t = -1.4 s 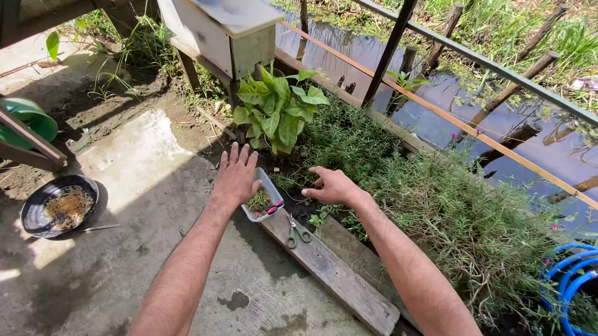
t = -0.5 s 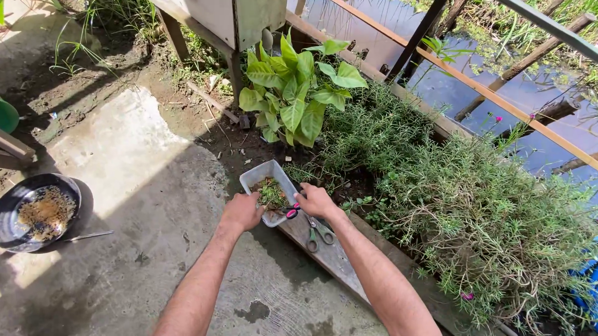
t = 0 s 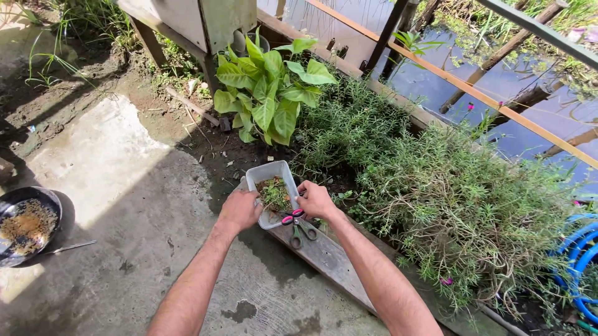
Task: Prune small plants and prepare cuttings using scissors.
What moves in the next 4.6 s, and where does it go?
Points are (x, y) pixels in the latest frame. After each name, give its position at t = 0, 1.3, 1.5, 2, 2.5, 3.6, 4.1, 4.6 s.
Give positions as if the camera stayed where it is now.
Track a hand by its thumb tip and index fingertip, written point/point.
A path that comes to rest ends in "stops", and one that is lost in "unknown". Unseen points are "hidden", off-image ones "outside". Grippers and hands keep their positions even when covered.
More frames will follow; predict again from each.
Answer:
clear plastic container of clippings: (273, 193) (319, 193) (296, 193) (264, 203) (259, 198) stops
pink and black scissors: (289, 216) (339, 229) (313, 226) (277, 228) (272, 219) stops
left hand: (259, 205)/(256, 199) (295, 200)/(288, 198) (276, 200)/(268, 200) (251, 212)/(244, 214) (243, 182)/(227, 173) (239, 101)/(224, 72) (255, 110)/(251, 73) (265, 107)/(259, 87)
right hand: (297, 198)/(299, 193) (342, 198)/(346, 196) (319, 198)/(325, 197) (289, 209)/(292, 205) (292, 191)/(298, 180) (287, 79)/(296, 76) (290, 79)/(295, 79) (286, 88)/(283, 74)

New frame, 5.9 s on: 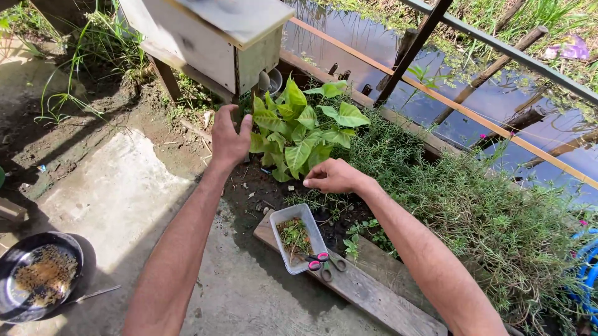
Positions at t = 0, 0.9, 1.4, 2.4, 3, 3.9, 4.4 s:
potted broad-leaf plant: (299, 129) (302, 143) (303, 144) (315, 119) (315, 119) (321, 120) (323, 120)
left hand: (249, 116)/(237, 109) (281, 178)/(278, 171) (288, 173)/(285, 161) (279, 180)/(275, 174) (260, 156)/(280, 134) (281, 168)/(282, 161) (300, 172)/(300, 166)
right hand: (305, 185)/(307, 183) (303, 177)/(303, 170) (312, 164)/(308, 161) (302, 187)/(301, 190) (294, 160)/(294, 128) (303, 161)/(308, 155) (319, 150)/(319, 145)

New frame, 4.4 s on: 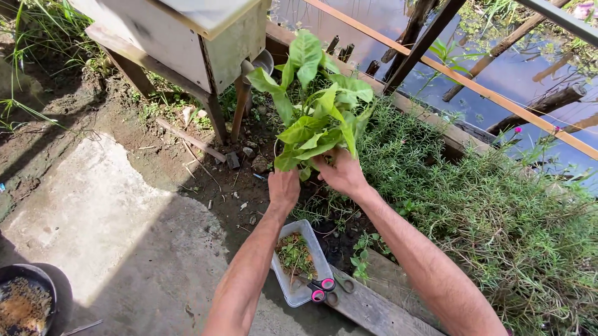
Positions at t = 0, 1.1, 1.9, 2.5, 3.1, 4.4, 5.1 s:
clear plastic container of clippings: (299, 261) (299, 261) (299, 261) (299, 261) (295, 264) (206, 219) (205, 219)
pink and black scissors: (319, 287) (319, 287) (319, 287) (319, 287) (319, 287) (231, 228) (243, 187)
left hand: (293, 175)/(293, 168) (265, 172)/(262, 168) (279, 163)/(278, 160) (279, 179)/(273, 178) (272, 237)/(269, 227) (176, 213)/(175, 211) (206, 163)/(213, 173)
right hand: (313, 158)/(312, 149) (297, 200)/(299, 191) (334, 138)/(331, 138) (323, 158)/(322, 159) (308, 233)/(313, 226) (236, 220)/(240, 202) (262, 173)/(264, 161)

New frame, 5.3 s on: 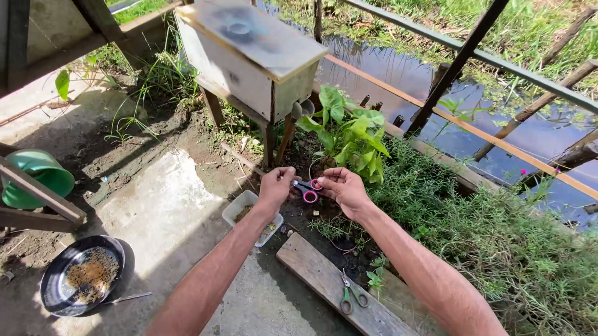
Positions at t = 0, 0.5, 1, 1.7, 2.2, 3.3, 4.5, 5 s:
pink and black scissors: (306, 189) (348, 223) (345, 231) (340, 188) (356, 187) (360, 181) (354, 178) (372, 191)
left hand: (292, 168)/(295, 172) (346, 201)/(344, 191) (344, 212)/(341, 185) (317, 186)/(316, 178) (331, 185)/(332, 165) (337, 170)/(337, 160) (337, 168)/(338, 164) (318, 165)/(319, 163)
right hand: (322, 179)/(325, 172) (358, 211)/(348, 212) (352, 234)/(341, 221) (332, 197)/(327, 178) (351, 199)/(363, 164) (353, 191)/(350, 174) (345, 183)/(349, 174) (360, 197)/(359, 187)

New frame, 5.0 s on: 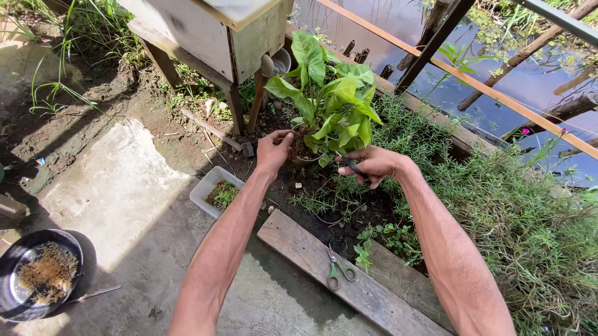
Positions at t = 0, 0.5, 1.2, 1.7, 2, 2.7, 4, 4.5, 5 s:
pink and black scissors: (352, 166) (352, 160) (407, 126) (450, 105) (446, 100) (344, 138) (236, 213) stops
small brown leaf cutting: (292, 149) (287, 150) (379, 157) (400, 143) (392, 125) (280, 123) (213, 209) (216, 194) (222, 202)
left hand: (292, 135)/(293, 131) (281, 130)/(284, 127) (372, 109)/(371, 104) (393, 116)/(387, 102) (394, 138)/(387, 113) (284, 124)/(283, 117) (213, 197)/(213, 199) (210, 191)/(210, 197) (220, 198)/(222, 201)
right hand: (340, 172)/(338, 159) (347, 175)/(334, 161) (388, 152)/(384, 121) (419, 129)/(418, 103) (413, 120)/(418, 95) (329, 155)/(334, 140) (226, 223)/(240, 220) stops

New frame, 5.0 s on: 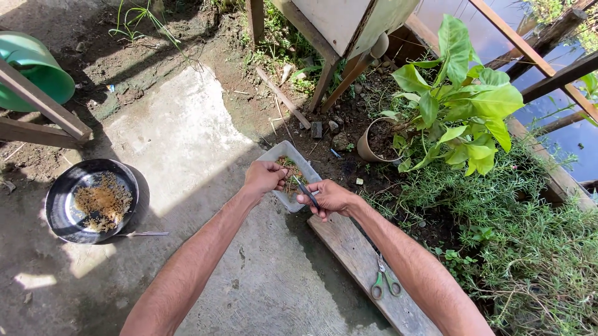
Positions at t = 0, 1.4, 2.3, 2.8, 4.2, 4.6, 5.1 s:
pink and black scissors: (307, 193) (331, 190) (426, 224) (429, 185) (414, 155) (413, 153) (434, 180)
left hand: (286, 170)/(285, 173) (293, 162)/(290, 162) (408, 187)/(402, 188) (386, 153)/(382, 148) (399, 149)/(394, 148) (397, 149)/(392, 148) (392, 149)/(385, 147)
right hand: (298, 198)/(304, 203) (321, 195)/(326, 198) (436, 242)/(400, 227) (423, 198)/(414, 161) (419, 166)/(435, 139) (408, 168)/(430, 141) (429, 195)/(435, 160)

